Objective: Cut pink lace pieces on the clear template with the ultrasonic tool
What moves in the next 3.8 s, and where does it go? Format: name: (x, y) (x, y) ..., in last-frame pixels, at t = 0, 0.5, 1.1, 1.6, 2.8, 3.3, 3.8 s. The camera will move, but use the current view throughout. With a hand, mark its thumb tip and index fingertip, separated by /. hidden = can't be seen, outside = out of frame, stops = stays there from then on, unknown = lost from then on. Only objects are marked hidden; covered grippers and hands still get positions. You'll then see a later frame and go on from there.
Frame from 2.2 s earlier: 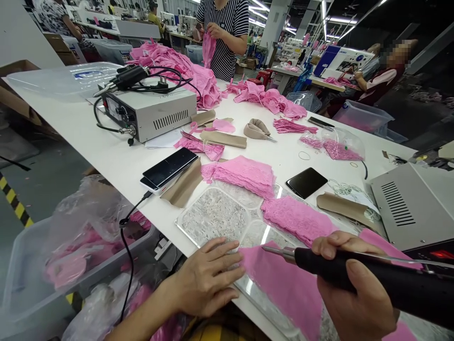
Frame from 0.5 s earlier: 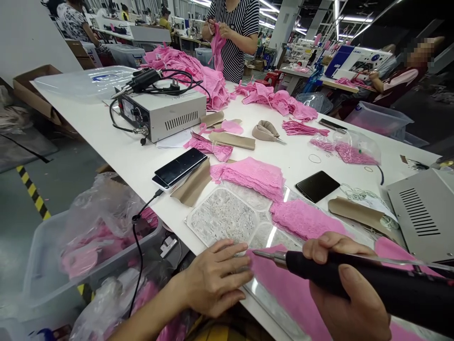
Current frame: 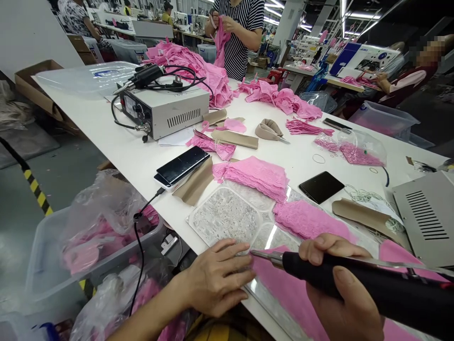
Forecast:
black ultrasonic hand tool: (365, 282) outside outside hidden hidden hidden hidden
left hand: (250, 293)/(258, 276) (240, 274)/(261, 273) outside outside outside outside outside
right hand: (339, 265)/(336, 258) outside outside unknown

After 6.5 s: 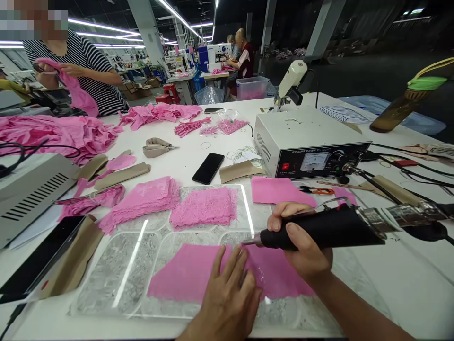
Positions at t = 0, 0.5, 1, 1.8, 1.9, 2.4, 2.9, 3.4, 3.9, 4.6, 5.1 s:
black ultrasonic hand tool: (326, 229) (326, 227) (450, 246) (415, 239) (406, 245) (375, 243) (354, 240) (342, 247) (323, 251) (337, 265) (330, 267)
left hand: (257, 285)/(255, 278) (258, 284)/(256, 276) (257, 283)/(256, 277) (257, 283)/(256, 277) (257, 284)/(256, 278) (256, 286)/(256, 278) (258, 289)/(255, 279) (259, 316)/(258, 306) (256, 327)/(257, 308) (259, 329)/(258, 304) (259, 327)/(259, 303)
right hand: (288, 222)/(285, 218) (280, 222)/(281, 222) (392, 225)/(385, 219) (370, 227)/(368, 224) (369, 231)/(364, 225) (343, 231)/(345, 227) (323, 232)/(322, 225) (317, 237)/(313, 229) (292, 242)/(290, 237) (311, 258)/(303, 252) (303, 259)/(298, 257)

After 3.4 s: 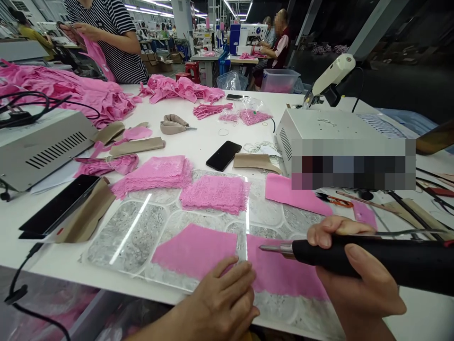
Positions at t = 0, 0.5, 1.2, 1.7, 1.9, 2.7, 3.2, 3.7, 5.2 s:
black ultrasonic hand tool: (376, 260) (350, 261) (368, 280) (359, 279) (369, 282) outside outside outside hidden
left hand: (258, 303)/(258, 295) (254, 312)/(257, 296) (257, 315)/(259, 293) (257, 313)/(260, 292) (257, 312)/(260, 293) (273, 290)/(282, 275) (273, 294)/(280, 275) (273, 293)/(280, 275) (349, 330)/(325, 294)
right hand: (346, 244)/(341, 235) (315, 243)/(314, 237) (336, 263)/(326, 255) (326, 263)/(320, 259) (323, 263)/(320, 260) outside outside/(453, 278) (434, 273)/(434, 266) unknown

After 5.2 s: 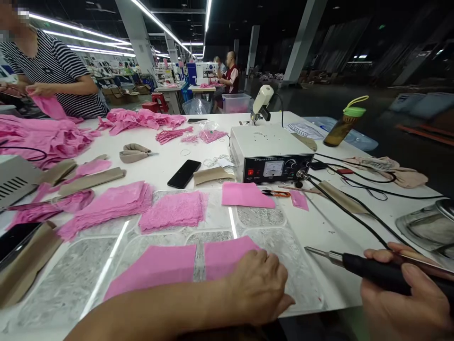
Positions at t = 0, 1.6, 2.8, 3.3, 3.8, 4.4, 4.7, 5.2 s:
black ultrasonic hand tool: hidden (421, 294) (287, 287) hidden hidden hidden hidden hidden
pink fabric panel with lace layer: (231, 257) (231, 257) (178, 269) (161, 283) (158, 249) (117, 206) (108, 208) (108, 208)
left hand: (292, 304)/(273, 279) (287, 299)/(283, 269) (140, 255)/(142, 263) (110, 298)/(115, 291) (116, 249)/(120, 252) (98, 217)/(103, 218) (154, 229)/(154, 230) (161, 229)/(160, 223)

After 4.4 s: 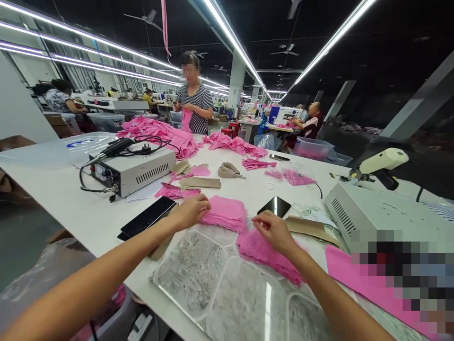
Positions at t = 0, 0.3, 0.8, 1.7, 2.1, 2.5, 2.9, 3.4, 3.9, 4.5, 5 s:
sheer pink lace piece: hidden (270, 243) (271, 246) (274, 247) (269, 243) (274, 241) (249, 298) stops
left hand: (213, 213)/(213, 215) (248, 250)/(248, 251) (256, 254)/(254, 247) (265, 254)/(261, 248) (257, 233)/(259, 236) (251, 235)/(256, 237) (209, 280)/(221, 290) (250, 253)/(247, 257) (250, 251)/(246, 253) (254, 244)/(251, 239) (250, 243)/(244, 243)
right hand: (254, 224)/(250, 226) (274, 261)/(273, 260) (277, 255)/(277, 262) (280, 248)/(281, 257) (281, 253)/(279, 252) (301, 262)/(288, 255) (297, 315)/(276, 306) (269, 258)/(266, 262) (271, 255)/(269, 261) (257, 244)/(252, 249) (254, 238)/(257, 243)

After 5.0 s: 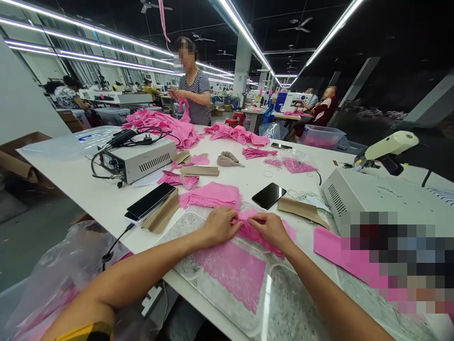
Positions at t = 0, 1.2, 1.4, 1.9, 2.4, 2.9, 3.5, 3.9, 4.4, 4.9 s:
sheer pink lace piece: (257, 224) (309, 227) (374, 289) outside outside outside outside hidden hidden hidden
plain pink fabric piece: hidden hidden hidden (361, 254) (350, 248) (347, 244) (380, 335) outside (386, 340) outside
plain pink fabric piece: hidden hidden hidden hidden hidden hidden (370, 338) outside outside outside
left hand: (241, 222)/(235, 223) (285, 231)/(280, 231) (301, 275)/(299, 274) (324, 260)/(324, 260) (336, 250)/(334, 242) (341, 245)/(336, 238) (326, 322)/(331, 340) outside outside outside
right hand: (245, 218)/(248, 223) (313, 213)/(312, 218) (387, 295)/(394, 314) (420, 318)/(409, 319) (366, 266)/(356, 263) (357, 258)/(350, 256) outside outside outside outside

